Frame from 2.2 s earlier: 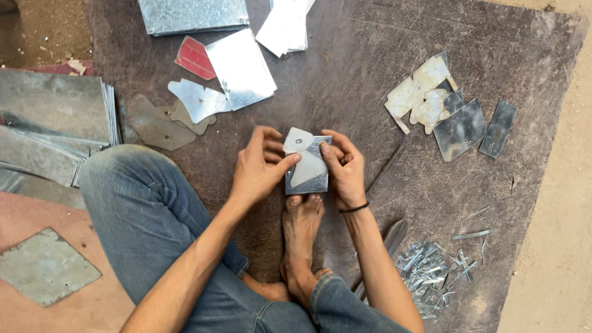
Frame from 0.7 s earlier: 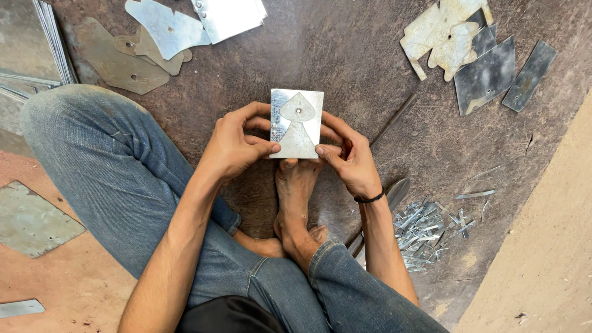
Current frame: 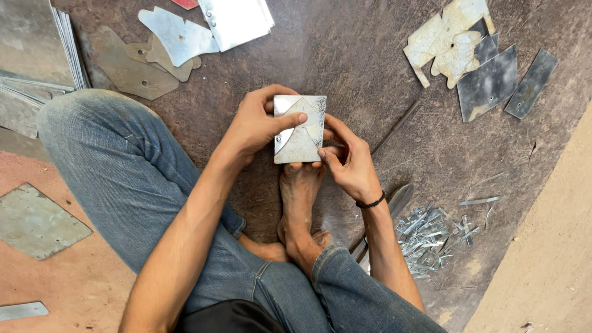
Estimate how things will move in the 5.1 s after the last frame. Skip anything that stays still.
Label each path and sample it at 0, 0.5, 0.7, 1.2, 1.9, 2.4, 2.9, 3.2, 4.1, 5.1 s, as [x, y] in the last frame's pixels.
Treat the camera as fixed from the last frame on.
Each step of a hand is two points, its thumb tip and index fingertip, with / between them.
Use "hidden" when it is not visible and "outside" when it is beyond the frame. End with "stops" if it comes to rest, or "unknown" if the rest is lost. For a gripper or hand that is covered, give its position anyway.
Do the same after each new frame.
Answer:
spade-shaped metal template: [299, 132] [295, 132] [289, 132] [289, 127] [285, 120] [288, 122] [289, 122] [293, 127] [291, 117] [280, 125]
small square metal sheet: [300, 129] [294, 129] [288, 126] [290, 119] [285, 114] [285, 115] [286, 113] [294, 112] [295, 113] [284, 113]
thin metal scriber: [396, 126] [396, 126] [396, 126] [396, 126] [327, 153] [332, 111] [332, 107] [331, 144] [301, 162] [316, 128]
left hand: [302, 119]/[297, 99] [298, 117]/[295, 105] [290, 118]/[286, 108] [287, 116]/[277, 96] [285, 140]/[278, 102] [285, 139]/[280, 94] [290, 138]/[280, 93] [290, 115]/[282, 104] [281, 104]/[275, 98] [276, 113]/[259, 109]
right hand: [323, 151]/[323, 114] [319, 149]/[316, 113] [317, 145]/[315, 114] [376, 159]/[382, 156] [301, 130]/[308, 135] [297, 104]/[307, 109] [301, 111]/[311, 112] [309, 123]/[319, 131] [289, 133]/[297, 140] [289, 101]/[300, 114]

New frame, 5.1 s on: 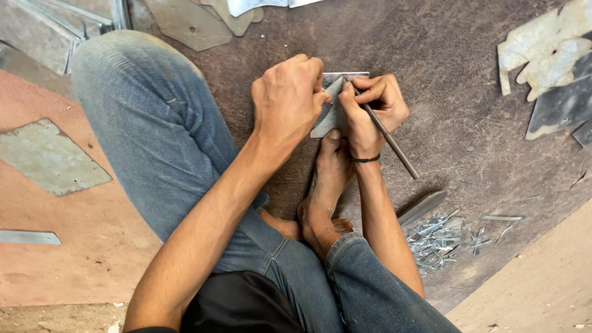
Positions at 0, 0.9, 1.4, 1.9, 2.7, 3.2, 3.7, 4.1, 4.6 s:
spade-shaped metal template: [331, 109] [343, 99] hidden hidden [383, 5] outside [328, 11] stops
small square metal sheet: [340, 98] [352, 91] hidden hidden outside outside outside outside outside
thin metal scriber: [382, 130] [348, 158] [340, 166] [343, 180] [436, 121] [436, 117] [442, 111] stops
left hand: [330, 95]/[314, 88] [338, 69]/[327, 61] unknown
right hand: [347, 84]/[357, 102] [321, 111]/[332, 121] [322, 112]/[332, 127] [322, 131]/[333, 145] [411, 131]/[450, 122] [409, 130]/[437, 119] [377, 42]/[397, 6] outside [335, 27]/[358, 8]

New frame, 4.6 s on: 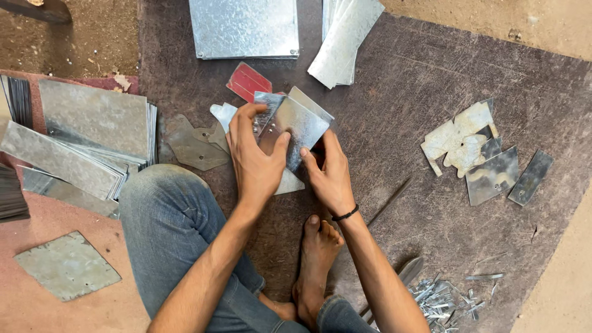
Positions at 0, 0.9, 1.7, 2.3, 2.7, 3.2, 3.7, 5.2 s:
spade-shaped metal template: [290, 180] [290, 180] [290, 180] [290, 180] [290, 180] [290, 180] [290, 180] [296, 207]
stack of small square metal sheets: [294, 125] [350, 140] [360, 141] [364, 139] [372, 126] [406, 51] stops
shiny curved metal template: [223, 115] [223, 115] [223, 115] [223, 115] [223, 115] [223, 115] [223, 115] [249, 129]
left hand: [287, 137]/[261, 107] [331, 137]/[333, 95] [335, 139]/[343, 98] [335, 130]/[346, 102] [340, 127]/[343, 106] [326, 111]/[315, 83] [340, 122]/[320, 72] [246, 137]/[223, 100]
right hand: [302, 150]/[317, 136] [346, 147]/[370, 124] [376, 154]/[381, 154] [364, 143]/[367, 130] [370, 135]/[376, 126] [423, 63]/[434, 49] [345, 90]/[367, 55] [299, 209]/[311, 183]

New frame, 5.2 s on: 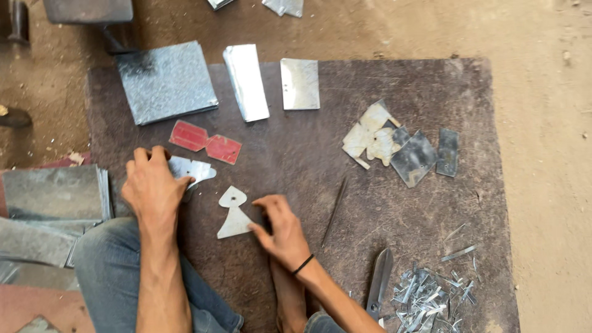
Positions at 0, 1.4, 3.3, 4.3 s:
spade-shaped metal template: [234, 215] [227, 214] [230, 222] [212, 192]
stack of small square metal sheets: [300, 84] [295, 79] hidden [49, 118]
stack of large square metal sheets: [167, 82] [164, 78] [181, 86] [181, 86]
left hand: [192, 180]/[165, 153] [152, 87]/[148, 93] unknown
right hand: [252, 228]/[255, 201] [298, 95]/[325, 77] [233, 237]/[241, 189] [238, 186]/[235, 177]

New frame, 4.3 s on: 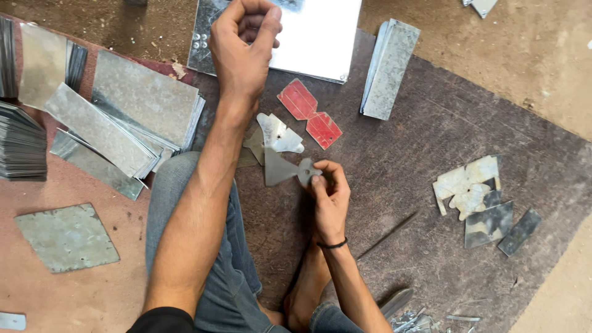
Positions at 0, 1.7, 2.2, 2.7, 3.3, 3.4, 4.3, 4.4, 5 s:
spade-shaped metal template: [290, 169] [278, 102] stops
shiny curved metal template: [278, 134] [284, 146] [260, 168] [270, 179] [270, 179] [270, 179] [270, 179] [270, 179] [287, 193]
small rectangular metal plate: [484, 6] [484, 6] [484, 6] [484, 6] [485, 4] [489, 7] [522, 21] [517, 67] [429, 159]
small rectangular metal plate: outside outside outside outside outside outside [521, 8] [501, 71] [423, 146]
left hand: [277, 9]/[274, 11] outside/[265, 2] outside outside [223, 9]/[221, 13] [229, 9]/[228, 14] [220, 5]/[219, 12] [225, 9]/[224, 13] [292, 184]/[302, 176]
right hand: [315, 175]/[317, 164] [248, 175]/[248, 152] [253, 181]/[260, 148] [429, 64]/[441, 29] outside outside [522, 15]/outside [519, 73]/[525, 71] [445, 170]/[462, 149]

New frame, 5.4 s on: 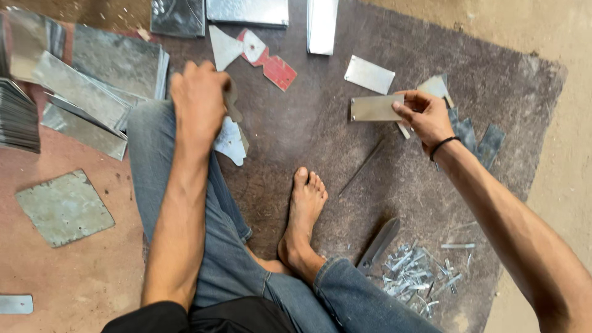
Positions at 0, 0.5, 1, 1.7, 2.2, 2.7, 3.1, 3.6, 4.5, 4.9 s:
thin metal scriber: [362, 166] [362, 166] [362, 166] [362, 166] [362, 166] [362, 166] [362, 166] [362, 166] [339, 193] [345, 178]
small brown metal template: [230, 100] [242, 98] [311, 149] [308, 165] [305, 169] [305, 170] [305, 170] [292, 171] stops
small rectangular metal plate: [377, 108] [358, 127] [317, 159] [310, 167] [308, 168] [308, 168] [308, 169] [296, 167] [298, 161] [291, 160]
left hand: [226, 93]/[233, 85] [240, 96]/[241, 81] [296, 146]/[298, 137] [292, 159]/[292, 151] [291, 160]/[288, 154] [290, 159]/[288, 155] [291, 160]/[288, 156] [280, 156]/[278, 151] [278, 154]/[270, 152] [279, 155]/[269, 152]
right hand: [393, 104]/[393, 96] [380, 130]/[380, 125] [338, 163]/[335, 156] [334, 167]/[328, 163] [330, 173]/[331, 163] [331, 174]/[332, 165] [332, 174]/[332, 165] [348, 172]/[359, 180] [317, 178]/[326, 183] [305, 168]/[315, 170]

